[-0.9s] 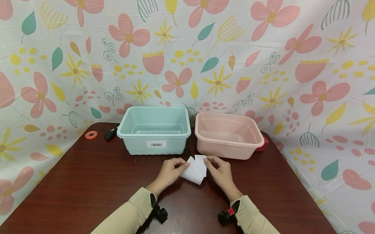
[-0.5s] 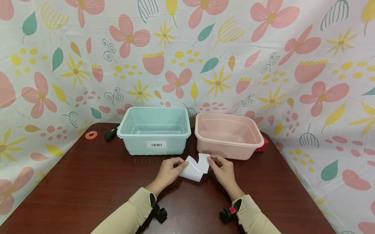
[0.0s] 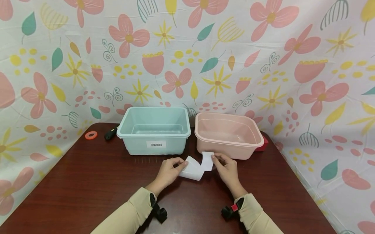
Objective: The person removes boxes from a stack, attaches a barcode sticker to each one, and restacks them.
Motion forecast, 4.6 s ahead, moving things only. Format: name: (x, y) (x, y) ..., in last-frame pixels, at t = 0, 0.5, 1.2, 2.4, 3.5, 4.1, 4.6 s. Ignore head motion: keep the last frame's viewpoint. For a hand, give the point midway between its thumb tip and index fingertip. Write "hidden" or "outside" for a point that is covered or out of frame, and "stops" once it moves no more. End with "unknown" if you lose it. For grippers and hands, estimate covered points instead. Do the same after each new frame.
white barcode sticker: (207, 161) (209, 161) (210, 162) (205, 176) (222, 177) (224, 164) (225, 157)
white sticker backing paper: (192, 170) (192, 169) (188, 165) (183, 161) stops
left hand: (193, 164) (193, 164) (189, 160) (197, 165) (218, 173) (222, 161) (222, 154)
right hand: (218, 156) (219, 156) (219, 156) (219, 171) (231, 171) (237, 164) (238, 156)

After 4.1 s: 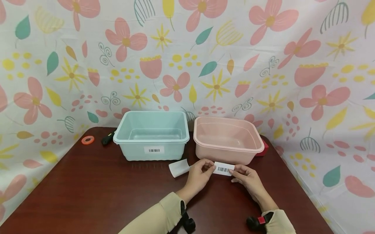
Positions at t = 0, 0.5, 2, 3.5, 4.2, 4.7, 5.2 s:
white barcode sticker: (224, 169) (224, 162) (225, 158) (225, 157) stops
left hand: (221, 166) (222, 159) (223, 155) (222, 155) (220, 157) (223, 157) (222, 142)
right hand: (236, 170) (237, 161) (241, 157) (242, 157) (240, 160) stops

